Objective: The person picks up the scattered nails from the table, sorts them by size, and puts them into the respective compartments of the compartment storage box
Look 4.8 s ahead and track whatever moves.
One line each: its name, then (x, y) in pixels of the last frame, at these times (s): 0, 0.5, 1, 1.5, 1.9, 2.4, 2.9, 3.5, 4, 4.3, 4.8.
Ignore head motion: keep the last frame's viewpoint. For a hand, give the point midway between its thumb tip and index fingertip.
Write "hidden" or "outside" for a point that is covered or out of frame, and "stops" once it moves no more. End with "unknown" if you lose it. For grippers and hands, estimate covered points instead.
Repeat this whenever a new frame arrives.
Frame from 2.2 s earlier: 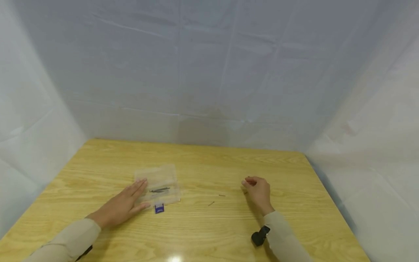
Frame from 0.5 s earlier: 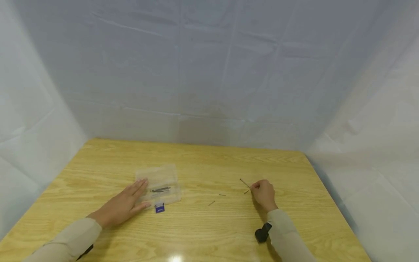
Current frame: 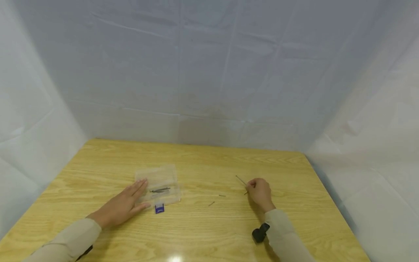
long dark nail: (241, 180) (213, 176) (183, 180) (165, 184) (160, 189) (160, 190) hidden hidden hidden hidden hidden
right hand: (241, 184) (214, 178) (187, 179) (169, 182) (163, 184) (163, 184) (170, 182) (190, 182) (205, 188) (208, 193) (207, 200)

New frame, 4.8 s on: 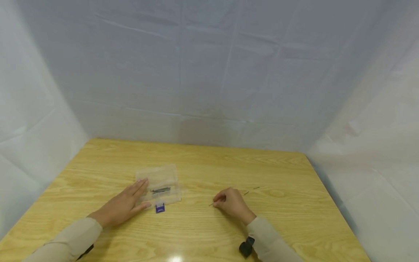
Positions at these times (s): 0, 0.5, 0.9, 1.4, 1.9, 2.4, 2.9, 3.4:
short silver nail: (212, 204) (212, 205) (210, 204) (189, 198) (172, 194) (173, 196) stops
right hand: (208, 200) (208, 200) (206, 201) (187, 196) (170, 191) (167, 191) (169, 189) (184, 184)

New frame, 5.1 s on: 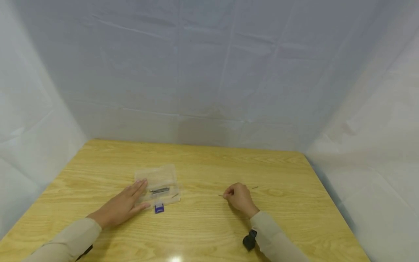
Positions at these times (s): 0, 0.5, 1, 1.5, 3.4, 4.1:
short silver nail: (221, 195) (220, 196) (201, 194) (182, 192) hidden hidden
right hand: (219, 194) (217, 194) (199, 192) (180, 190) (179, 184) (207, 178)

